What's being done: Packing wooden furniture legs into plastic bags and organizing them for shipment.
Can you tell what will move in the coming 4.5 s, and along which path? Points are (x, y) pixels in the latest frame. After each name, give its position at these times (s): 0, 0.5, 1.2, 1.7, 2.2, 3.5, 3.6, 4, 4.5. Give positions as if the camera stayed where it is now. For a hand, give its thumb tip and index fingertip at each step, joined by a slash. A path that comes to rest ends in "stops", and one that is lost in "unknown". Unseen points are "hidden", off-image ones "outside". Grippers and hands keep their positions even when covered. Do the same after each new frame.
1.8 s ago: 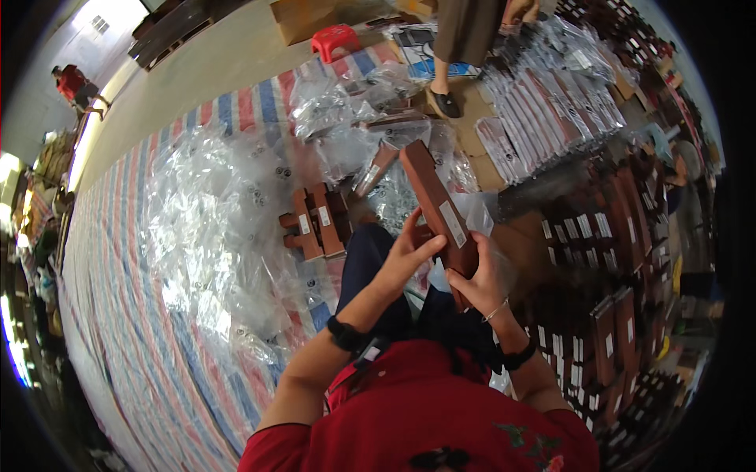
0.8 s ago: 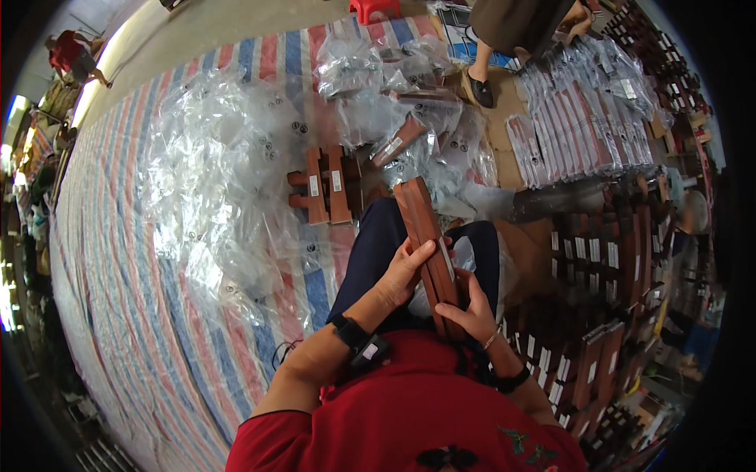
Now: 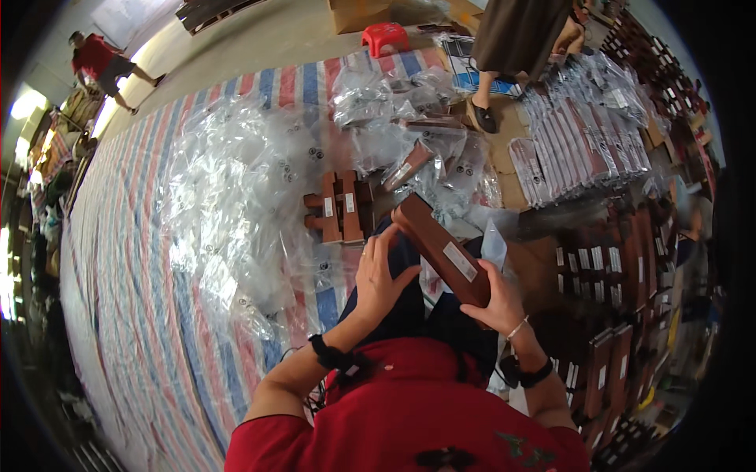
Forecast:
pair of brown wooden legs: (443, 251) (395, 284) (336, 196) (326, 195) stops
thin white wrapping sheet: (493, 245) (442, 250) (514, 216) hidden hidden hidden hidden hidden hidden
clear plastic bag: (416, 170) (416, 170) (416, 170) (416, 170) (416, 170) (448, 173) (452, 188) (432, 287) (444, 277)
brown wooden leg: (408, 166) (408, 166) (408, 166) (408, 166) (408, 166) (430, 132) (434, 147) (411, 252) (424, 241)
left hand: (418, 272)/(397, 227) (409, 298)/(420, 266) (331, 221)/(328, 197) (318, 214)/(319, 194) (361, 212)/(365, 179) (437, 147)/(432, 133) (441, 162)/(436, 145) (419, 266)/(410, 239) (435, 252)/(417, 226)
right hand: (466, 308)/(482, 261) (445, 307)/(435, 271) (523, 226)/(525, 212) (504, 403)/(504, 401) (516, 412)/(516, 410) (504, 221)/(511, 199) (496, 194)/(502, 173) (496, 270)/(493, 274) (522, 273)/(520, 265)

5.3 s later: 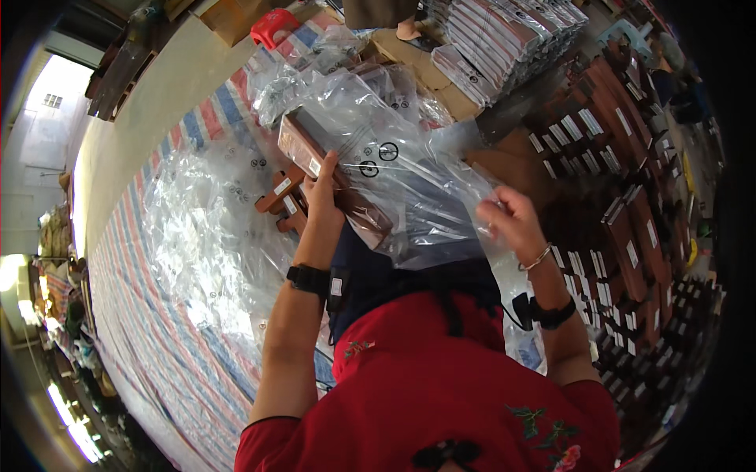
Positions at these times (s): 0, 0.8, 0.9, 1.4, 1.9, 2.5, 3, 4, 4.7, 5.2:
clear plastic bag: (396, 183) (406, 200) (418, 217) (400, 211) (390, 186) (388, 164) (377, 133) (344, 101) (252, 127) hidden
brown wooden leg: (333, 179) (353, 222) (363, 235) (355, 230) (353, 209) (359, 187) (363, 164) (400, 186) (441, 184) (413, 187)
left hand: (333, 155)/(327, 157) (333, 195)/(345, 191) (348, 212)/(361, 207) (349, 217)/(362, 212) (342, 194)/(356, 188) (353, 181)/(341, 175) (270, 134)/(296, 115) (249, 44)/(261, 33) (199, 155)/(196, 145) (212, 242)/(217, 227)
right hand: (480, 217)/(479, 207) (507, 212)/(511, 224) (515, 222)/(519, 229) (483, 230)/(486, 229) (423, 234)/(413, 224) (407, 220)/(396, 198) (417, 201)/(412, 188) (438, 231)/(426, 214) (472, 215)/(465, 207) (460, 214)/(451, 197)

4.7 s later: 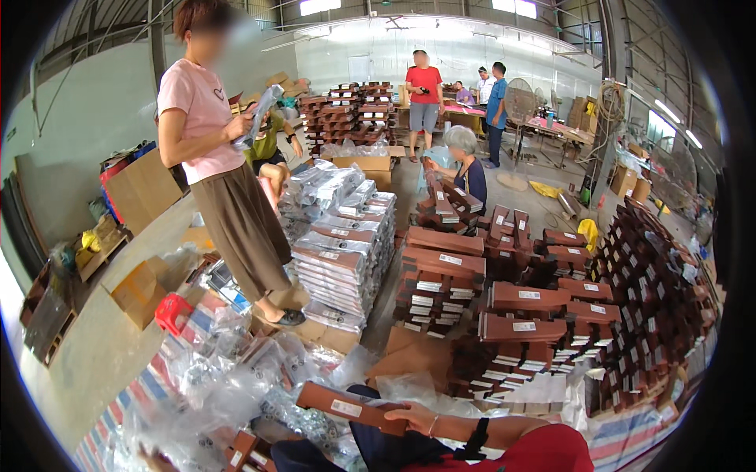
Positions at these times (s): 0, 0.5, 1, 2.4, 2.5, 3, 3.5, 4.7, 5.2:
brown wooden leg: (351, 409) (330, 423) (351, 455) (285, 431) (280, 440) (300, 418) (304, 427) (333, 458) (315, 438)
brown wooden leg: hidden hidden hidden (309, 410) (316, 405) (309, 401) (312, 418) (345, 456) (327, 432)
thin white wrapping sheet: hidden hidden hidden (320, 406) (324, 400) (318, 402) (312, 409) (326, 414) (408, 401)
left hand: (153, 437)/(147, 427) outside outside/(330, 445) (296, 434)/(309, 426) (288, 439)/(293, 430) (321, 420)/(323, 412) (325, 426)/(329, 420) (334, 459)/(342, 446) (345, 461)/(349, 447)
right hand: (387, 414)/(382, 412) (374, 421)/(364, 414) (380, 437)/(366, 433) (357, 433)/(338, 426) (362, 431)/(344, 420) (352, 434)/(340, 411) (347, 429)/(351, 427) (361, 395)/(359, 392) (439, 420)/(439, 411)

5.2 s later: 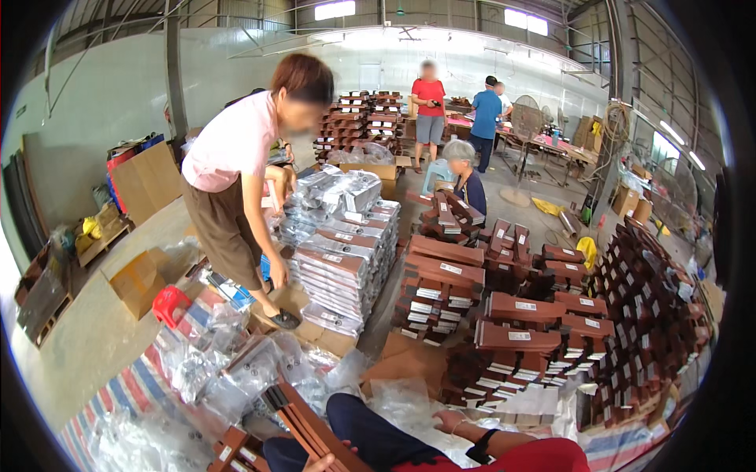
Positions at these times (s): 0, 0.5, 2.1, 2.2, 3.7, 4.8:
brown wooden leg: (310, 434) (326, 421) (282, 431) (278, 432) (249, 461) (249, 461)
brown wooden leg: (323, 428) (340, 417) (287, 427) (283, 427) hidden hidden
clear plastic bag: hidden hidden (255, 377) (255, 377) (255, 377) (254, 400)
brown wooden leg: hidden hidden hidden hidden (248, 358) (257, 400)
left hand: (338, 459)/(343, 445) (354, 457)/(354, 438) (302, 463)/(285, 450) (298, 465)/(277, 450) (260, 413)/(242, 412) (213, 405)/(224, 404)
right hand: (431, 427)/(432, 419) (331, 425)/(318, 403) (264, 413)/(258, 405) (260, 414)/(253, 405) (323, 405)/(322, 403) (309, 395)/(315, 356)

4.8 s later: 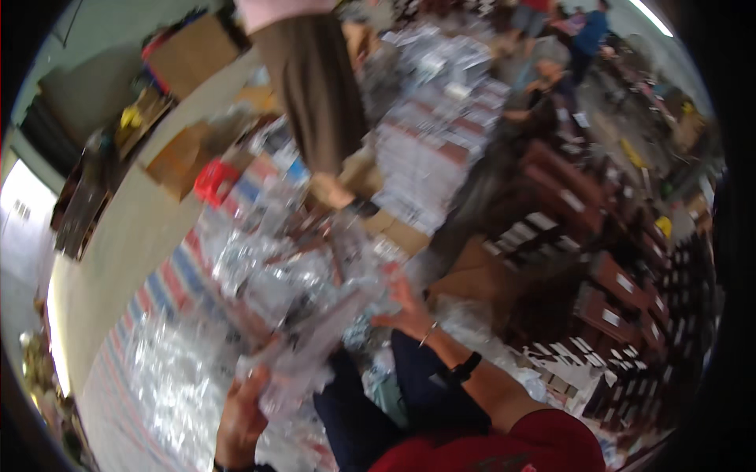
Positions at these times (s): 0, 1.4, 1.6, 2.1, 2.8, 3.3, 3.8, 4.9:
clear plastic bag: (310, 345) (365, 357) (367, 362) (395, 319) (423, 352) (421, 364) (381, 347) (441, 363)
brown wooden leg: (313, 342) (367, 383) (367, 386) (404, 343) (413, 362) (411, 372) (396, 376) (440, 358)
left hand: (258, 370)/(271, 357) (309, 373)/(308, 373) (287, 371)/(295, 380) (333, 359)/(352, 343) (406, 390)/(400, 375) (384, 384)/(398, 381) (369, 378)/(387, 359) (444, 433)/(434, 398)
right hand: (375, 325)/(390, 274) (418, 389)/(414, 376) (422, 405)/(414, 382) (449, 381)/(445, 356) (430, 370)/(425, 370) (426, 381)/(421, 383) (436, 410)/(430, 379) (481, 341)/(464, 303)

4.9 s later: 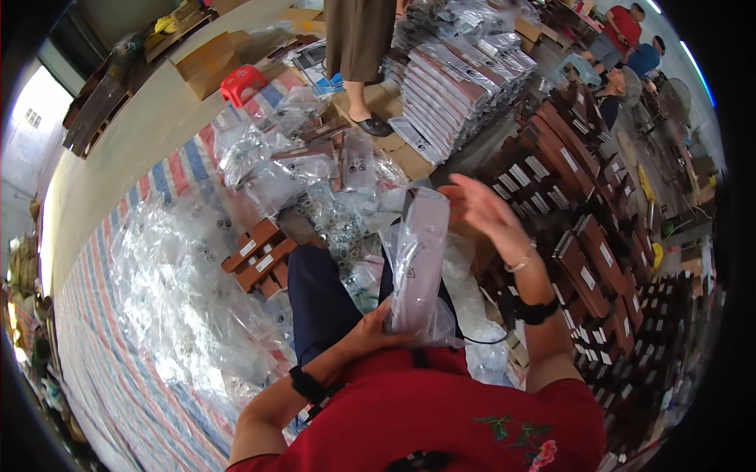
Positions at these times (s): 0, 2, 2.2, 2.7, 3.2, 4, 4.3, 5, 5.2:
clear plastic bag: (418, 269) (200, 326) hidden hidden hidden hidden hidden hidden hidden
brown wooden leg: (418, 262) (385, 263) (374, 282) (377, 283) (371, 272) (381, 280) (313, 237) (383, 275) (363, 274)
thin white wrapping sheet: hidden (395, 272) (390, 286) (385, 285) (374, 278) (378, 279) (376, 258) (378, 258) (390, 277)
left hand: (408, 340)/(405, 300) (183, 365)/(179, 356) (292, 313)/(312, 300) (351, 287)/(364, 287) (357, 314)/(350, 299) (368, 311)/(362, 301) (331, 281)/(317, 259) (381, 320)/(370, 290) (367, 311)/(355, 286)
right hand: (463, 220)/(453, 187) (462, 223)/(447, 225) (447, 212)/(420, 207) (445, 215)/(413, 214) (418, 223)/(384, 221) (392, 256)/(392, 238) (408, 247)/(411, 235) (413, 251)/(411, 238) (415, 250)/(409, 241)

